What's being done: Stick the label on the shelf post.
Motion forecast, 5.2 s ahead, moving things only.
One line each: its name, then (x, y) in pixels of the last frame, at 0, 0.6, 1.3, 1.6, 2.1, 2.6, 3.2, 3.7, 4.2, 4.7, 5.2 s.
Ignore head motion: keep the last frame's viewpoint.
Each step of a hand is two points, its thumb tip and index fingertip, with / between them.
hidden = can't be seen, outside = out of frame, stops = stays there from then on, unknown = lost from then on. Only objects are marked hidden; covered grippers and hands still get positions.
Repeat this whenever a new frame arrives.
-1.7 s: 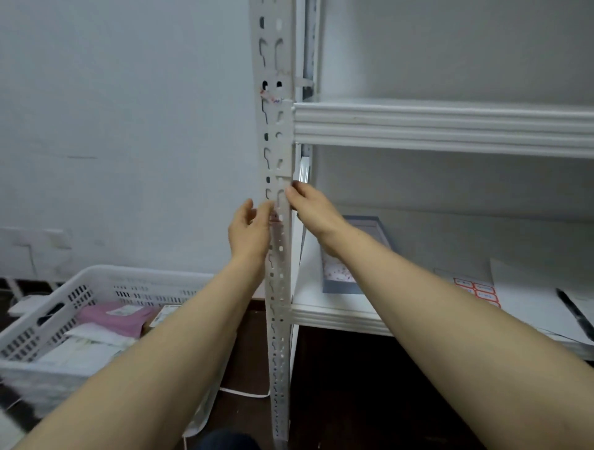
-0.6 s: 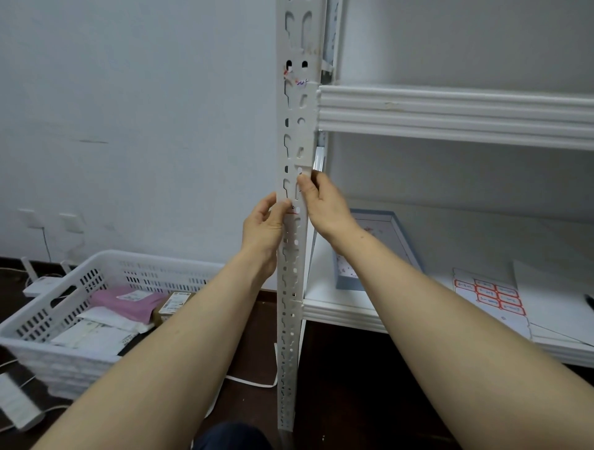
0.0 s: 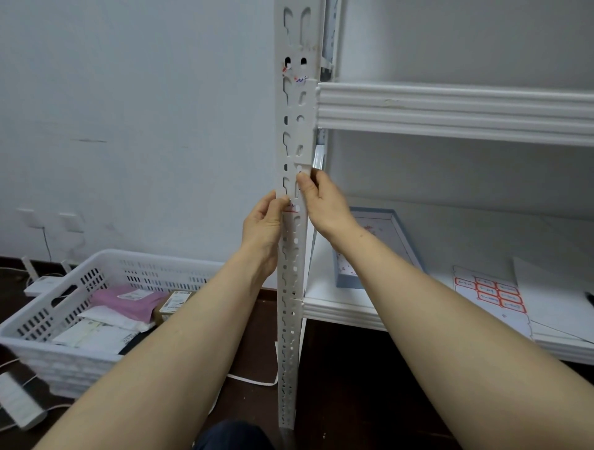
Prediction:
left hand: (287, 198)/(291, 189) (287, 197)/(296, 200) (293, 206)/(295, 211) (291, 202)/(298, 200) (290, 202)/(298, 202) (290, 203)/(298, 202) (292, 206)/(296, 202) (295, 212)/(294, 214) (295, 212)/(293, 213) (289, 212)/(291, 215) (290, 206)/(292, 213)

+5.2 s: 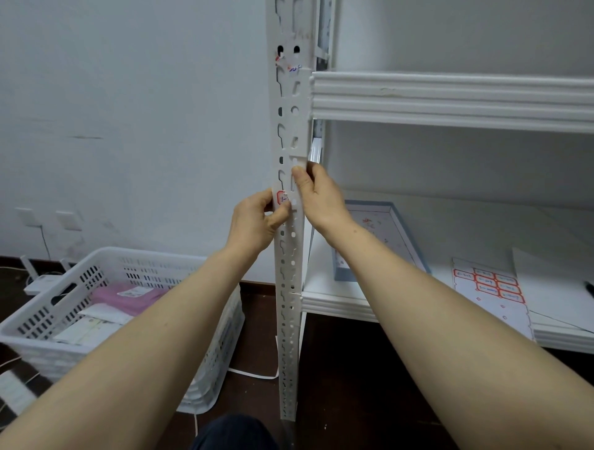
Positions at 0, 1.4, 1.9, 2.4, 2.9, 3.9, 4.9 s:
left hand: (286, 200)/(289, 207) (286, 198)/(286, 213) (287, 202)/(277, 202) (286, 199)/(286, 203) (285, 198)/(281, 208) stops

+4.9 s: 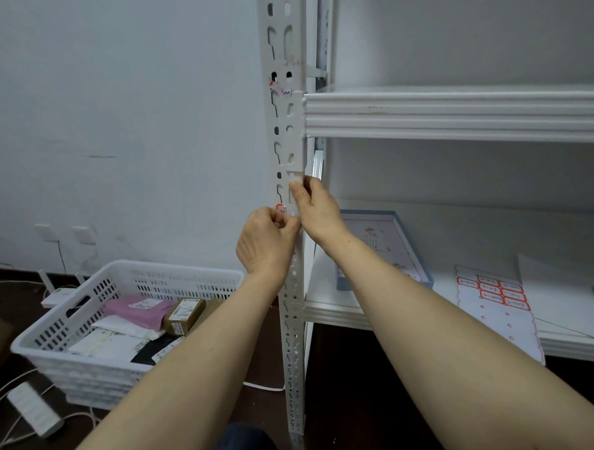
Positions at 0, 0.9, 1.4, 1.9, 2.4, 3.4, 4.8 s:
tiny red and white label scrap: hidden (353, 251) (398, 248) (390, 244) (401, 236) hidden hidden
left hand: (286, 212)/(282, 223) (356, 253)/(368, 251) (398, 254)/(400, 256) (393, 249)/(400, 254) (385, 247)/(383, 251) (368, 250)/(366, 255) (284, 206)/(293, 211)
right hand: (292, 178)/(294, 181) (371, 235)/(356, 240) (394, 264)/(392, 248) (390, 249)/(387, 242) (400, 230)/(400, 241) (398, 240)/(398, 243) (292, 181)/(287, 181)

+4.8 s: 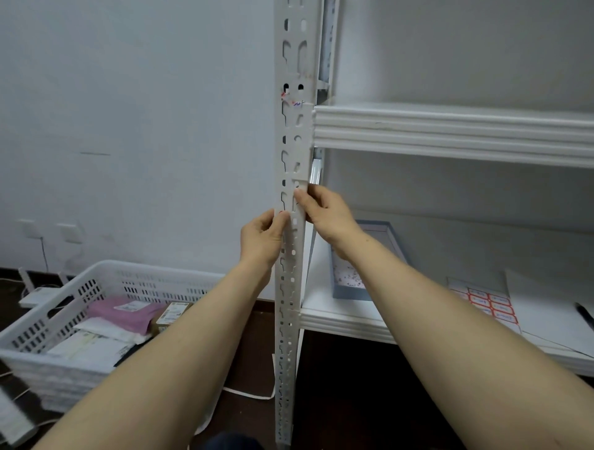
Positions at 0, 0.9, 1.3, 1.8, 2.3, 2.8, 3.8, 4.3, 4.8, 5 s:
left hand: (287, 214)/(295, 218) (286, 213)/(293, 210) (284, 214)/(291, 208) (284, 218)/(289, 207) (285, 218)/(292, 209) (281, 223)/(275, 207) (286, 217)/(286, 220) (284, 215)/(283, 233) (280, 213)/(279, 233) (280, 214)/(277, 233)

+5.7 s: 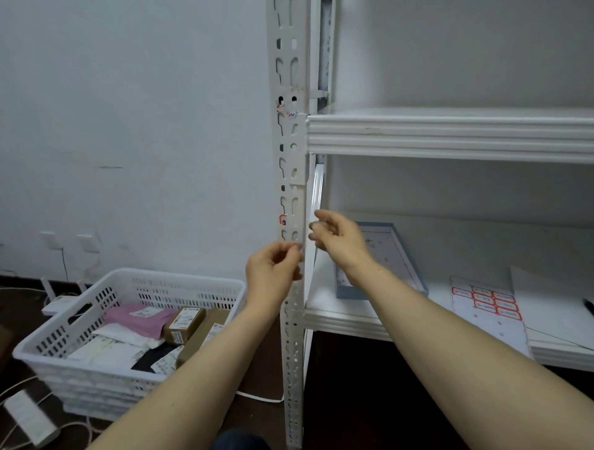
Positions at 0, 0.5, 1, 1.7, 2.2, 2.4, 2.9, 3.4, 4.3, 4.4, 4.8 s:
left hand: (296, 248)/(303, 247) (373, 246)/(382, 254) (389, 246)/(397, 246) (369, 237)/(375, 248) (367, 247)/(374, 251) (366, 248)/(372, 253) (337, 225)/(348, 231) (284, 213)/(268, 206) (284, 217)/(290, 221) (284, 216)/(293, 210) (285, 217)/(292, 203)
right hand: (315, 225)/(312, 213) (376, 251)/(369, 242) (392, 241)/(388, 237) (397, 232)/(395, 248) (399, 251)/(391, 242) (400, 248)/(393, 242) (354, 218)/(349, 211) (288, 183)/(290, 192) (289, 183)/(294, 186) stops

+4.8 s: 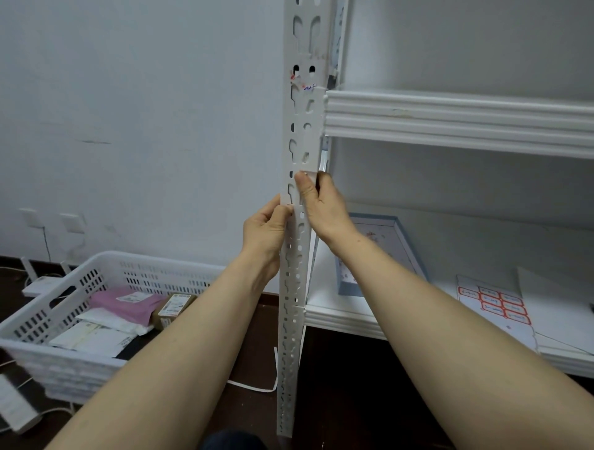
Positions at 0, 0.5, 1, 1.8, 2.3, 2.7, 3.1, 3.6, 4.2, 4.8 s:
left hand: (291, 207)/(299, 191) (291, 208)/(300, 197) (289, 202)/(301, 201) (289, 204)/(301, 201) (282, 200)/(297, 202) (286, 180)/(296, 203) (284, 181)/(297, 201) (284, 183)/(299, 198) (285, 181)/(300, 198) (343, 213)/(358, 200)
right hand: (299, 169)/(302, 172) (298, 170)/(301, 173) (298, 169)/(302, 171) (299, 169)/(302, 172) (296, 171)/(300, 173) (302, 198)/(302, 203) (310, 189)/(307, 204) (293, 199)/(290, 200) (316, 194)/(321, 199) (374, 202)/(378, 218)

